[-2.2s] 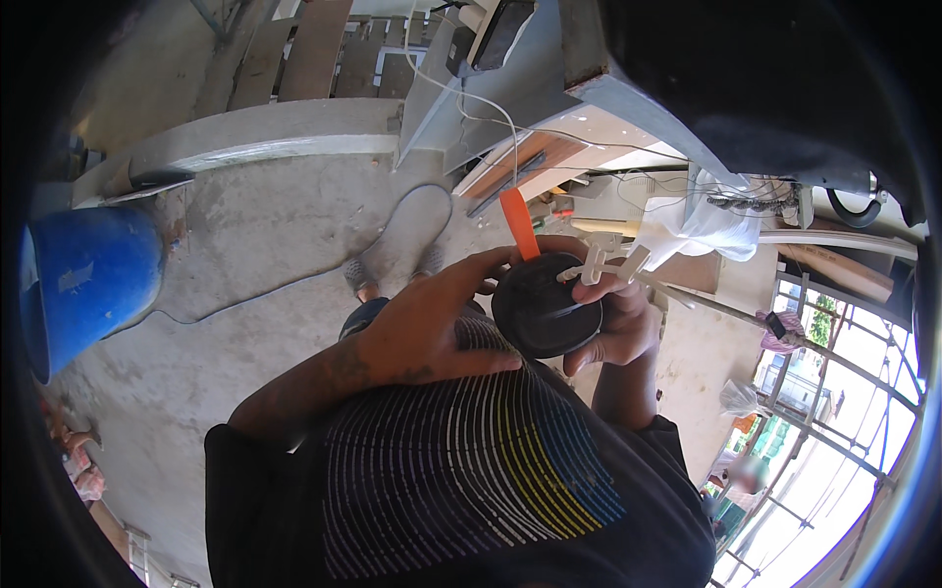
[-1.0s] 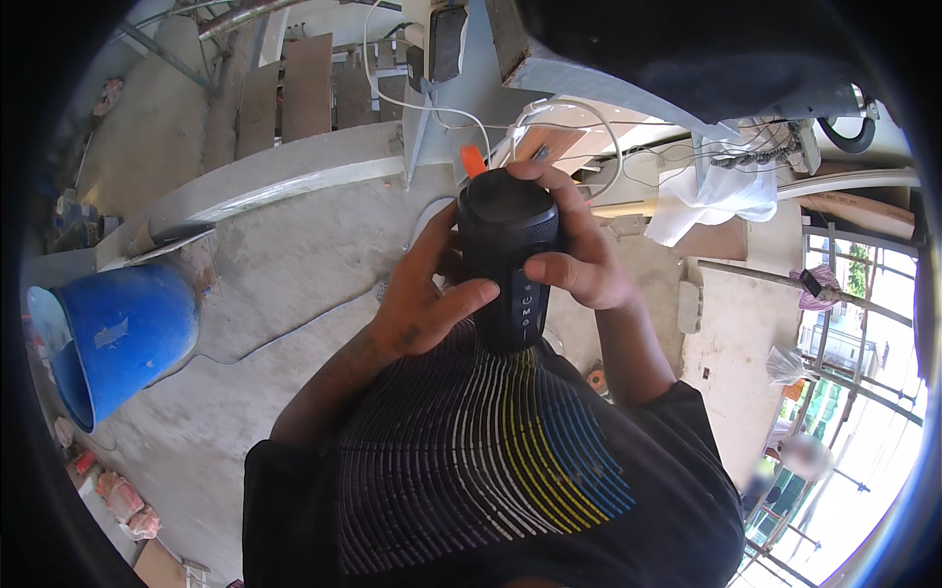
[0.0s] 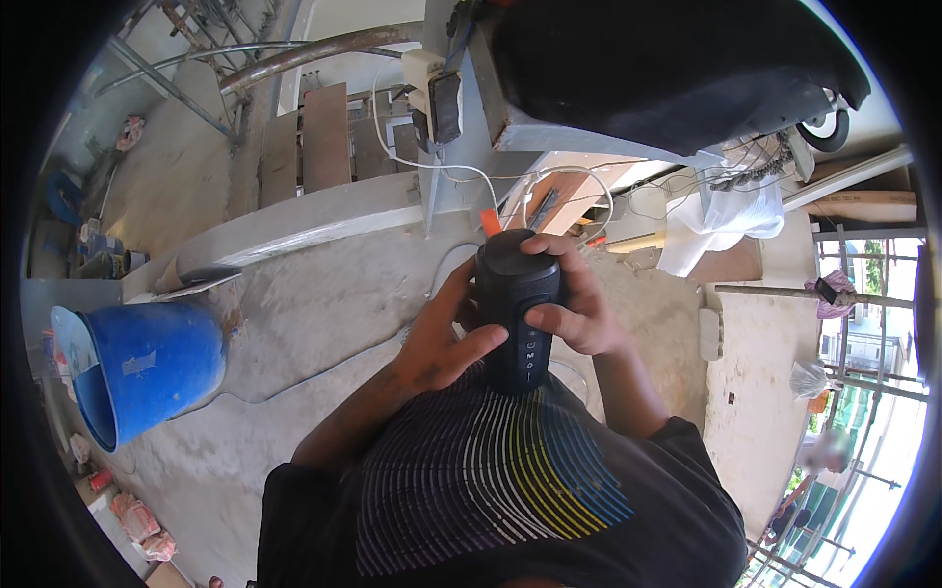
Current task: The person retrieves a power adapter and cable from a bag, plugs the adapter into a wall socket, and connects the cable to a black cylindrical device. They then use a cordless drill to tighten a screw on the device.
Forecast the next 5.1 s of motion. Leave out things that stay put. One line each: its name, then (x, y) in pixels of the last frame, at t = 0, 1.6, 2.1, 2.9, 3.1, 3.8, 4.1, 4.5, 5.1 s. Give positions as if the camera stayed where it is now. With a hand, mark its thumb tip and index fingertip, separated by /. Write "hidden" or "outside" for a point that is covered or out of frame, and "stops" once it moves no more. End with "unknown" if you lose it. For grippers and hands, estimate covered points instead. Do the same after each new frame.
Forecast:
black cylindrical speaker with orange strap: (517, 309) (585, 330) (662, 315) (690, 287) (706, 290) (687, 220) (704, 264) (696, 224) (678, 216)
white charging cable: (593, 176) (653, 322) (709, 297) (704, 287) (748, 292) (737, 276) (723, 324) (716, 252) (691, 253)
left hand: (500, 333)/(480, 256) (597, 243)/(596, 241) (678, 247)/(691, 230) (725, 212)/(727, 194) (735, 274)/(720, 177) (655, 246)/(715, 172) (674, 281)/(740, 219) (678, 261)/(698, 201) (662, 244)/(666, 188)
right hand: (532, 318)/(527, 244) (578, 384)/(597, 324) (654, 346)/(672, 301) (680, 347)/(682, 233) (721, 340)/(699, 231) (644, 342)/(636, 265) (743, 448)/(728, 425) (766, 240)/(746, 227) (708, 173)/(696, 179)

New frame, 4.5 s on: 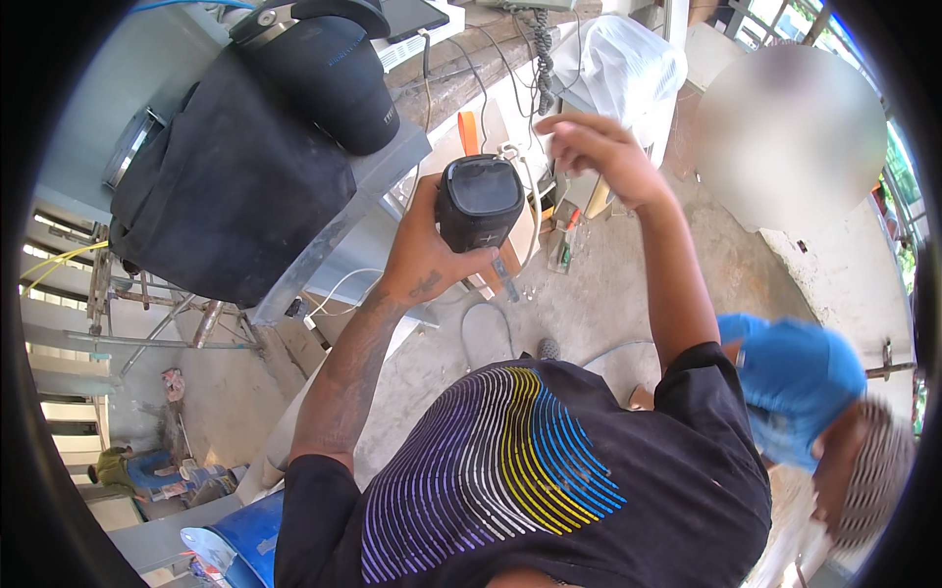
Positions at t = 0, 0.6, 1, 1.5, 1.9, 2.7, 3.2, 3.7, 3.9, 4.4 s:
black cylindrical speaker with orange strap: (478, 203) (481, 202) (470, 192) (477, 164) (477, 159) (464, 153) (464, 146) (457, 144) (460, 141) (461, 138)
white charging cable: (533, 198) (537, 211) (504, 194) (500, 168) (479, 157) (475, 158) (498, 152) (495, 153) stops
left hand: (493, 253)/(461, 182) (491, 240)/(456, 187) (490, 226)/(452, 182) (505, 202)/(459, 159) (509, 189)/(464, 159) (496, 187)/(456, 153) (489, 182)/(443, 144) (476, 182)/(437, 153) (468, 193)/(433, 169) (446, 266)/(429, 249)
right hand: (566, 125)/(544, 135) (458, 139)/(471, 149) (457, 131)/(451, 137) (445, 104)/(431, 106) (429, 94)/(424, 96) (425, 96)/(421, 100) (428, 97)/(418, 103) (425, 102)/(418, 103) stops

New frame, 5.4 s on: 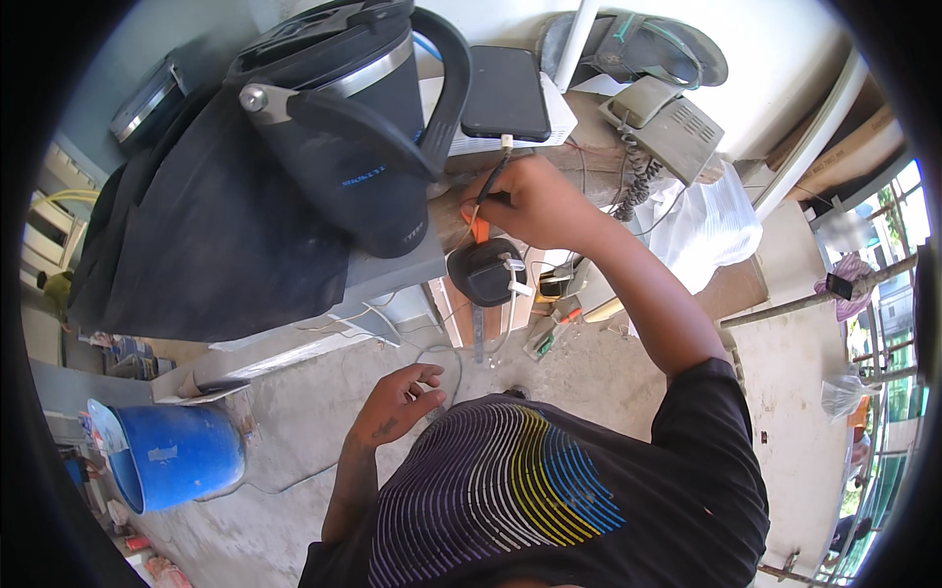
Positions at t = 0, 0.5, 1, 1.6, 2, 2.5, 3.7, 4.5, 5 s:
black cylindrical speaker with orange strap: (486, 272) (481, 272) (481, 276) (486, 274) (484, 274) (495, 288) (470, 376) (482, 372) (647, 233)
white charging cable: (512, 309) (520, 307) (541, 292) (537, 285) (510, 307) (540, 333) (506, 400) (528, 403) (584, 229)
left hand: (443, 396)/(439, 372) (447, 399)/(441, 387) (443, 417)/(415, 424) (409, 419)/(394, 423) (396, 419)/(393, 406) (431, 409)/(429, 382) (449, 349)/(443, 341) (479, 329)/(472, 321) (422, 340)/(415, 252)
right hand: (482, 209)/(472, 207) (482, 205)/(473, 204) (483, 200)/(480, 197) (482, 202)/(480, 195) (482, 213)/(484, 208) (503, 244)/(496, 237) (499, 251)/(485, 214) (490, 388)/(467, 307) (612, 319)/(642, 171)

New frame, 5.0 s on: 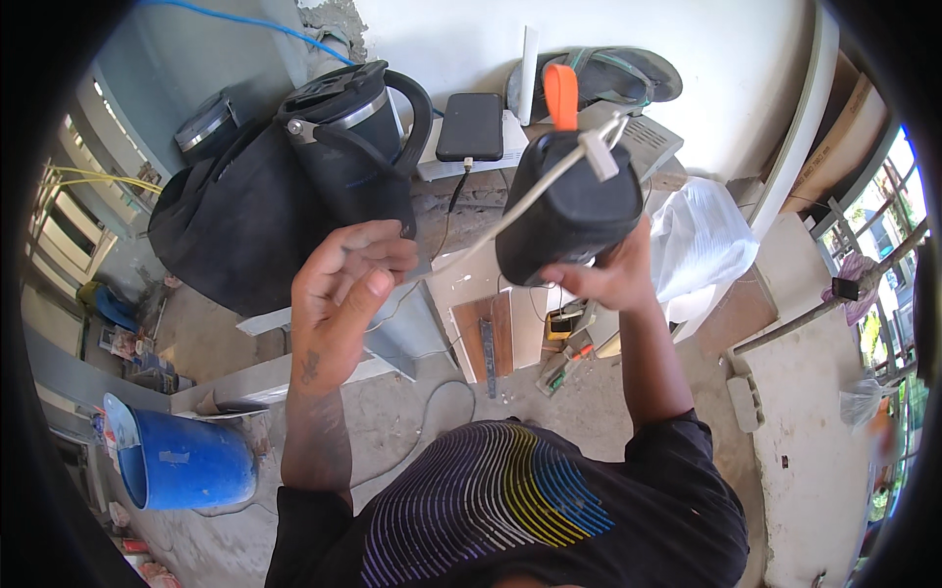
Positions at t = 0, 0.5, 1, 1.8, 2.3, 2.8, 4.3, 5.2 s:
black cylindrical speaker with orange strap: (568, 209) (553, 133) (449, 159) (197, 126) (204, 139) (192, 160) hidden hidden
white charging cable: (515, 210) (447, 206) (350, 255) (106, 224) (128, 258) (155, 264) hidden hidden
left hand: (388, 275)/(391, 225) (379, 325)/(353, 270) (253, 370)/(250, 365) (198, 289)/(170, 281) (212, 297)/(191, 281) (201, 336)/(190, 326) (556, 310)/(552, 271) (883, 411)/(883, 410)
right hand: (542, 276)/(565, 166) (556, 166)/(571, 103) (450, 250)/(484, 78) (172, 157)/(201, 93) (198, 181)/(224, 113) (175, 194)/(213, 99) (622, 545)/(619, 547) (708, 565)/(703, 566)

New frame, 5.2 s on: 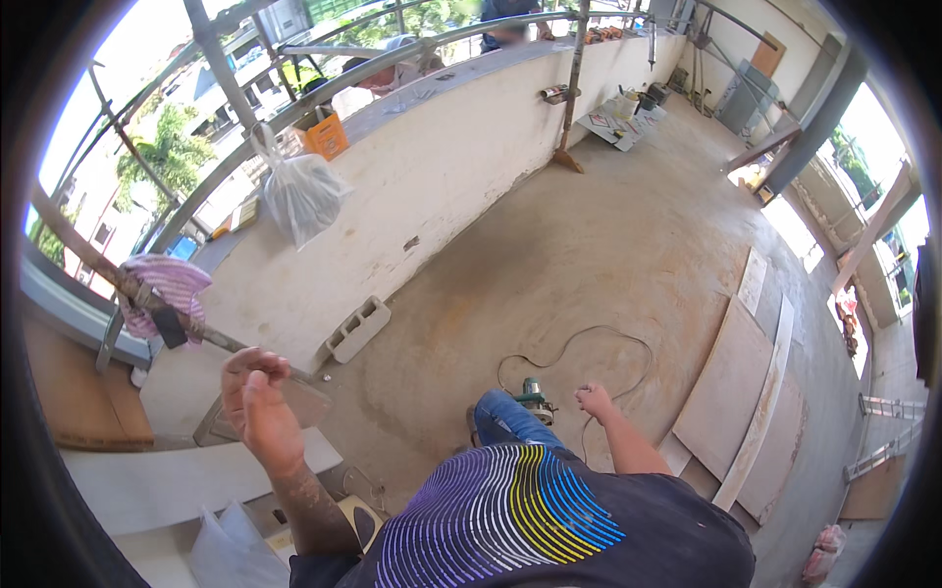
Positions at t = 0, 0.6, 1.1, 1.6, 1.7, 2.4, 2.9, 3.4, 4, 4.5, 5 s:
orange cordless drill: hidden (619, 33) (619, 33) (619, 33) (619, 33) (619, 33) (603, 40) (601, 47) (701, 109) (714, 117) (707, 103)
left hand: (251, 380)/(251, 353) (513, 120)/(515, 120) (593, 69)/(595, 71) (647, 64)/(648, 67) (659, 59)/(661, 64) (657, 56)/(653, 53) (601, 42)/(598, 37) (603, 50)/(599, 46) (696, 111)/(694, 111) (706, 118)/(706, 121) (708, 105)/(704, 107)
right hand: (575, 395)/(576, 394) (599, 302)/(602, 306) (613, 260)/(612, 268) (646, 217)/(645, 224) (670, 206)/(670, 212) (709, 173)/(708, 179) (734, 144)/(735, 148) (696, 76)/(696, 77) (658, 38)/(658, 38) (656, 40)/(655, 40) (669, 58)/(668, 58)

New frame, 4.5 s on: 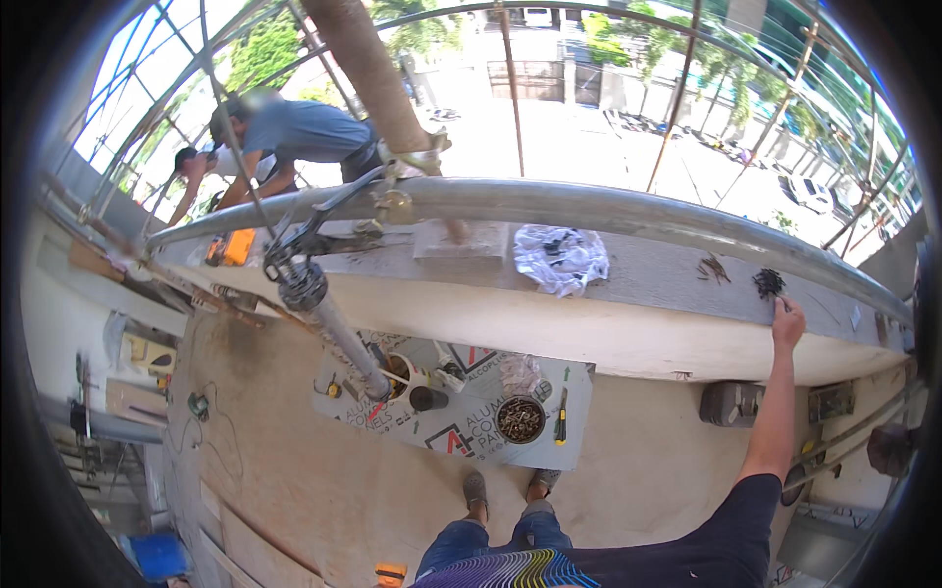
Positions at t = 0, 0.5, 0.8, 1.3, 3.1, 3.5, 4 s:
orange cordless drill: (390, 578) (378, 562) (316, 544) (182, 508) (122, 470) stops
small black screw: (776, 297) (767, 365) hidden hidden hidden hidden (108, 451)
left hand: (399, 558)/(399, 557) (387, 565)/(389, 554) (332, 547)/(332, 537) (200, 515)/(185, 500) (119, 472)/(116, 470) (107, 452)/(108, 450) (107, 451)/(108, 451)
right hand: (780, 295)/(783, 293) (734, 387)/(735, 383) (497, 492)/(496, 484) (217, 459)/(220, 464) (119, 455)/(120, 458) (108, 451)/(110, 454) (118, 457)/(121, 460)

